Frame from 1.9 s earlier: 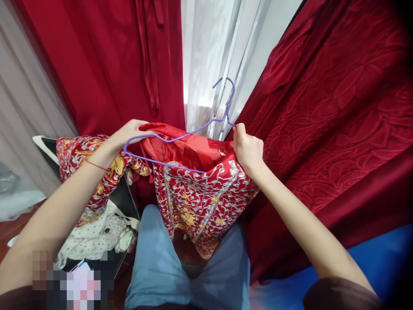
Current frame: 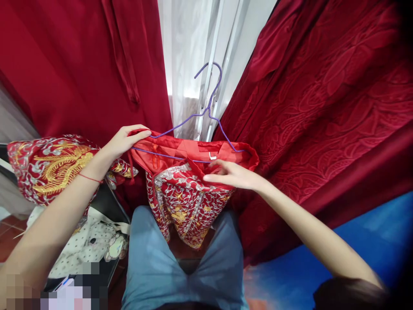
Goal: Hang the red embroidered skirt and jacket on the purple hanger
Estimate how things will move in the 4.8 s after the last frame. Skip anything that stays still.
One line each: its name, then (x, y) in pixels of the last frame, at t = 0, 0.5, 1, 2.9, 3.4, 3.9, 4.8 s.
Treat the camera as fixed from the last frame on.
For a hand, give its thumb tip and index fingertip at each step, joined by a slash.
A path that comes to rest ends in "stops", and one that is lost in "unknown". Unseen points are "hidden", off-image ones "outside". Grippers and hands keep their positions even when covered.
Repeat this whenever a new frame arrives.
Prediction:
purple wire hanger: (197, 133) (196, 133) (197, 136) (191, 137) (190, 136) (188, 136) (192, 139)
left hand: (151, 133)/(152, 135) (153, 134)/(154, 136) (152, 135)/(154, 136) (135, 123)/(142, 130) (137, 129)/(131, 122) (130, 133)/(119, 142) (146, 134)/(137, 137)
right hand: (207, 180)/(205, 176) (198, 167)/(210, 164) unknown

